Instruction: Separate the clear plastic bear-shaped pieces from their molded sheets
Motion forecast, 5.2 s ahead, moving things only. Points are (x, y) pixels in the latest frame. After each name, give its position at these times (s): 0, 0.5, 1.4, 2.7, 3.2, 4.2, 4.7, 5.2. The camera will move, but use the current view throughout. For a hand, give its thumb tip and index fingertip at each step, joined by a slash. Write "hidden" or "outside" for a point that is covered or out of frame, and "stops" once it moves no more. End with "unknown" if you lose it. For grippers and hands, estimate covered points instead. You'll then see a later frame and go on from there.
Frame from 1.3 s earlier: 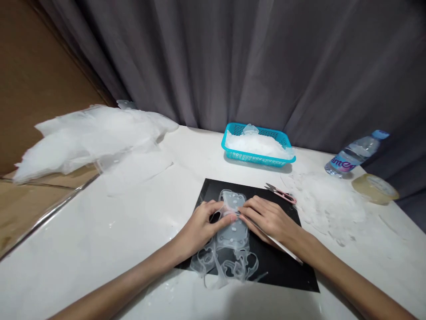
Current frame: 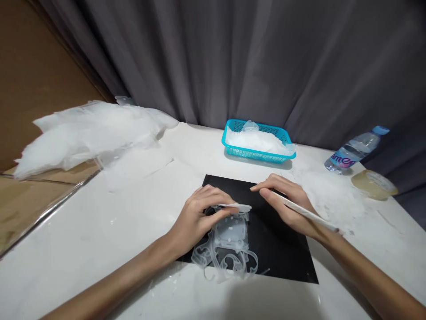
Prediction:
white craft knife: (303, 212) (283, 240) (276, 238) (283, 230) (281, 236) (276, 250) (279, 215) (270, 237)
clear plastic bear-shaped piece: (234, 207) (232, 211) (231, 206) (222, 201) (228, 214) (227, 224) (224, 208) (228, 215)
left hand: (236, 211)/(238, 209) (230, 208)/(237, 212) (231, 208)/(234, 208) (223, 185)/(219, 191) (235, 217)/(228, 208) (239, 223)/(240, 226) (227, 198)/(225, 200) (227, 216)/(231, 217)
right hand: (264, 192)/(253, 193) (251, 214)/(244, 210) (250, 210)/(247, 206) (262, 200)/(261, 205) (250, 212)/(244, 205) (244, 223)/(245, 224) (263, 194)/(260, 194) (243, 237)/(245, 213)

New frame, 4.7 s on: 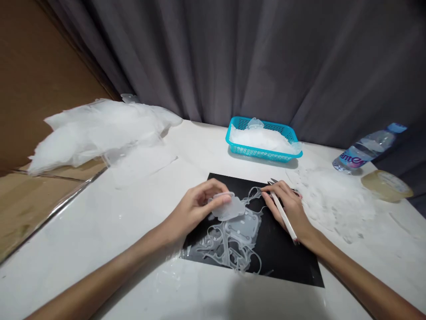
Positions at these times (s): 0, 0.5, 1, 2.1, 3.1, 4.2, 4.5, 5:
white craft knife: (284, 215) (274, 237) (400, 198) (315, 207) (302, 220) (290, 226) (285, 240) (284, 253)
cut-up clear plastic sheet: (236, 236) (235, 238) (289, 198) (298, 190) hidden hidden hidden hidden
clear plastic bear-shaped piece: (228, 207) (231, 215) (215, 186) hidden hidden hidden hidden hidden
clear six-piece molded sheet: (141, 161) (141, 161) (141, 161) (141, 161) (132, 159) (232, 214) (224, 222) (214, 224)
left hand: (231, 197)/(229, 199) (231, 215)/(235, 217) (211, 184)/(211, 183) (234, 165)/(237, 166) (158, 157)/(160, 161) (208, 142)/(207, 163) (204, 182)/(202, 182) (205, 190)/(198, 194)
right hand: (267, 193)/(264, 193) (247, 236)/(248, 212) (324, 186)/(331, 190) (306, 189)/(298, 187) (291, 198)/(284, 186) (268, 208)/(267, 193) (259, 219)/(260, 206) (260, 223)/(258, 225)

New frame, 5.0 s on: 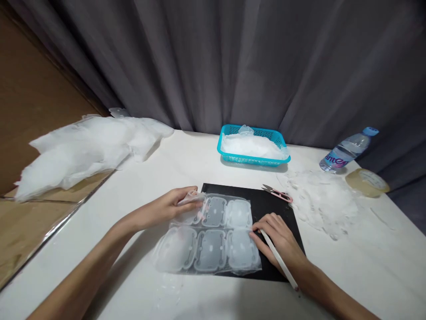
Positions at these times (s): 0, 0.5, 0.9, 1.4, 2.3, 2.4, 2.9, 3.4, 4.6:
white craft knife: (278, 258) (292, 240) (325, 225) (295, 232) (296, 251) (300, 261) (330, 265) (311, 288) (291, 228)
clear six-piece molded sheet: (212, 235) (204, 192) (266, 235) (267, 244) (254, 237) (255, 242) (256, 238) (245, 235) (244, 237)
left hand: (201, 204)/(195, 207) (198, 155)/(179, 153) (325, 318)/(326, 278) (247, 220)/(246, 217) (238, 213)/(230, 189) (239, 215)/(231, 191) (254, 238)/(245, 205) (245, 284)/(249, 208) (260, 228)/(256, 202)
right hand: (255, 230)/(254, 233) (271, 214)/(266, 209) (297, 196)/(288, 203) (274, 217)/(273, 208) (271, 228)/(273, 226) (270, 239)/(273, 238) (287, 231)/(284, 234) (270, 274)/(269, 274) (267, 225)/(263, 222)

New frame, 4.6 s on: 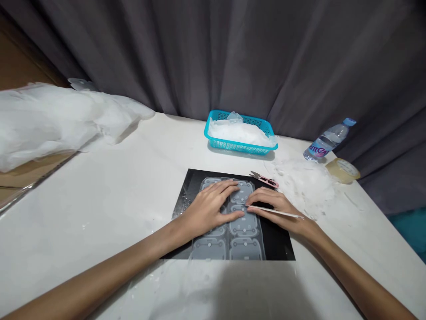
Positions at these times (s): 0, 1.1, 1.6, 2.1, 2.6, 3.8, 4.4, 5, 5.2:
white craft knife: (274, 212) (271, 227) (295, 170) (281, 182) (269, 198) (269, 189) (267, 203) (269, 198) (270, 199)
clear plastic bear-shaped piece: (242, 191) (243, 193) (254, 165) (228, 187) (227, 194) (224, 187) (226, 190) (229, 193) (230, 193)
left hand: (244, 214)/(241, 189) (245, 214)/(242, 183) (245, 214)/(233, 168) (240, 186)/(234, 189) (241, 190)/(236, 190) (232, 175)/(228, 179) (233, 178)/(229, 183) (236, 181)/(231, 186) (234, 180)/(231, 187)
right hand: (252, 210)/(248, 208) (247, 213)/(239, 205) (270, 159)/(266, 161) (255, 175)/(246, 177) (242, 191)/(242, 194) (254, 175)/(254, 175) (240, 189)/(241, 194) (242, 186)/(244, 192) (242, 186)/(244, 192)

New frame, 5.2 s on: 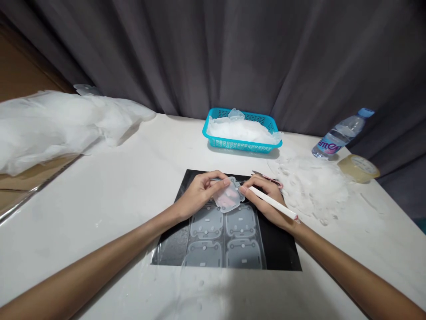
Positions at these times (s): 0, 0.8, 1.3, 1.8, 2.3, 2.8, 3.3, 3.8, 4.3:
white craft knife: (272, 202) (270, 201) (272, 202) (273, 203) (267, 207) (270, 205) (271, 218) (270, 227) (272, 226)
clear plastic bear-shaped piece: (228, 195) (226, 185) (227, 188) (228, 189) (226, 186) (228, 189) (230, 187) (228, 188) (227, 194)
left hand: (232, 181)/(229, 188) (232, 186)/(231, 182) (234, 188)/(223, 179) (233, 185)/(223, 174) (232, 181)/(222, 174) (234, 188)/(232, 185) (231, 184)/(227, 182) (231, 189)/(224, 184) (234, 201)/(234, 195)
right hand: (241, 188)/(244, 195) (243, 185)/(243, 194) (243, 185)/(244, 193) (242, 188)/(244, 198) (238, 196)/(238, 195) (243, 189)/(242, 195) (241, 197)/(242, 199) (243, 199)/(241, 198) (246, 197)/(244, 197)

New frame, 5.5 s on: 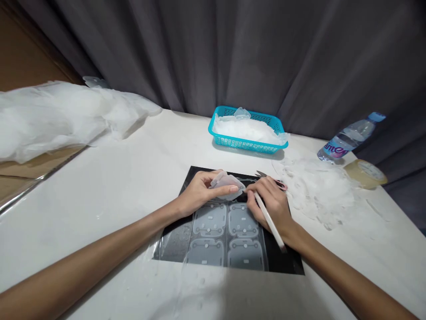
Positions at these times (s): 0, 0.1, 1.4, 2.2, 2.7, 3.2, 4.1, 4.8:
white craft knife: (269, 220) (273, 216) (271, 216) (268, 226) (271, 228) (267, 217) (267, 217) (260, 214)
clear plastic bear-shaped piece: (228, 187) (228, 185) (232, 187) (231, 192) (235, 195) (236, 190) (235, 187) (229, 108)
left hand: (239, 190)/(238, 190) (238, 190)/(240, 188) (238, 193)/(231, 192) (235, 193)/(237, 192) (240, 200)/(240, 199) (237, 193)/(239, 191) (237, 192)/(235, 189) (235, 113)/(233, 106)
right hand: (252, 191)/(247, 197) (254, 189)/(249, 194) (252, 187)/(250, 187) (245, 199)/(242, 193) (247, 200)/(245, 196) (246, 195)/(249, 186) (252, 189)/(249, 188) (245, 187)/(240, 184)

